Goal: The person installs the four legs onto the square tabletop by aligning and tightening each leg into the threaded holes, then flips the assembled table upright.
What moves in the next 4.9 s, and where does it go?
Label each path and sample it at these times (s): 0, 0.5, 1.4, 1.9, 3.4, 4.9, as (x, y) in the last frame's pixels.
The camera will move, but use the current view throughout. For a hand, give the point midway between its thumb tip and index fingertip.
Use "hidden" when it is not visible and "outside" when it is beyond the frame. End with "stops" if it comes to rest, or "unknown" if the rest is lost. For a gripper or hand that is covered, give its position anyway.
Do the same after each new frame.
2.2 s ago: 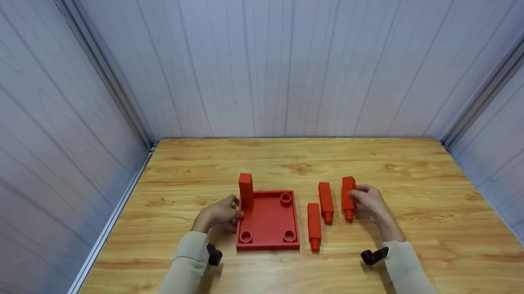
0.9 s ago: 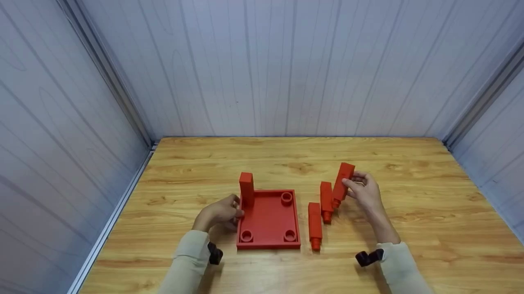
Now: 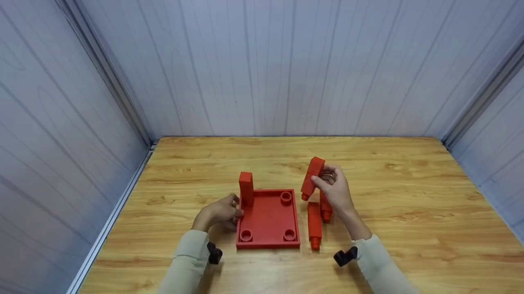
red square table leg: (312, 178) (299, 180) (288, 184) stops
right hand: (314, 171) (300, 173) (287, 178) stops

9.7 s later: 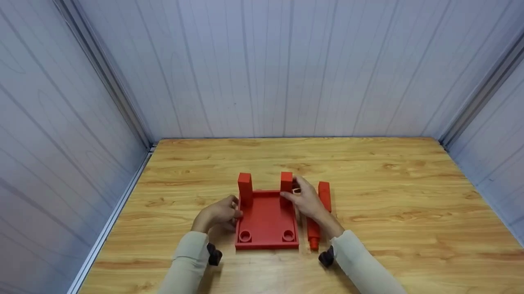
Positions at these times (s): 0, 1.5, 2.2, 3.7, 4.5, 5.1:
right hand: (280, 187) (281, 185) (303, 180) (322, 188) (325, 184) (323, 177)

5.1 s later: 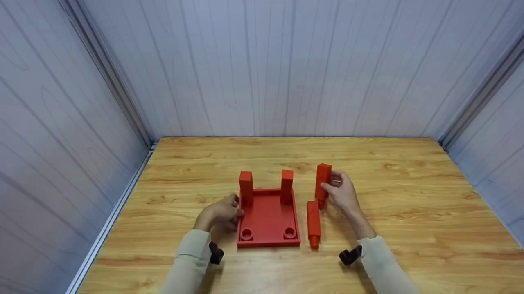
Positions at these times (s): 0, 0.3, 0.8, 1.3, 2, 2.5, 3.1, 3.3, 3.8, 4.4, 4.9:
red square table leg: (322, 185) (323, 182) (324, 179) (320, 178) (313, 179) (307, 181) (299, 186) (298, 186) (289, 191) (277, 197) (263, 206)
right hand: (323, 176) (324, 175) (325, 173) (321, 172) (314, 174) (309, 176) (301, 179) (299, 180) (292, 184) (281, 192) (268, 201)

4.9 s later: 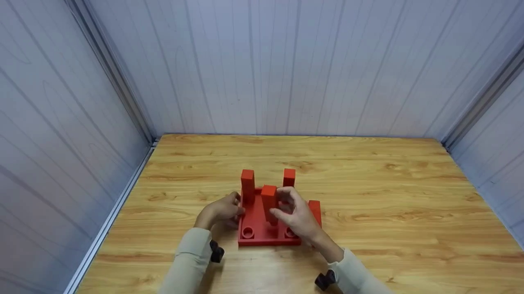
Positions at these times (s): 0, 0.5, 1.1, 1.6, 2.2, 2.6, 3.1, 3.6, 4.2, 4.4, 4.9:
red square table leg: (269, 205) (261, 210) (252, 215) (247, 219) stops
right hand: (270, 200) (261, 205) (253, 211) (248, 214) (245, 217) (242, 216) (240, 218) (240, 221) (242, 212) stops

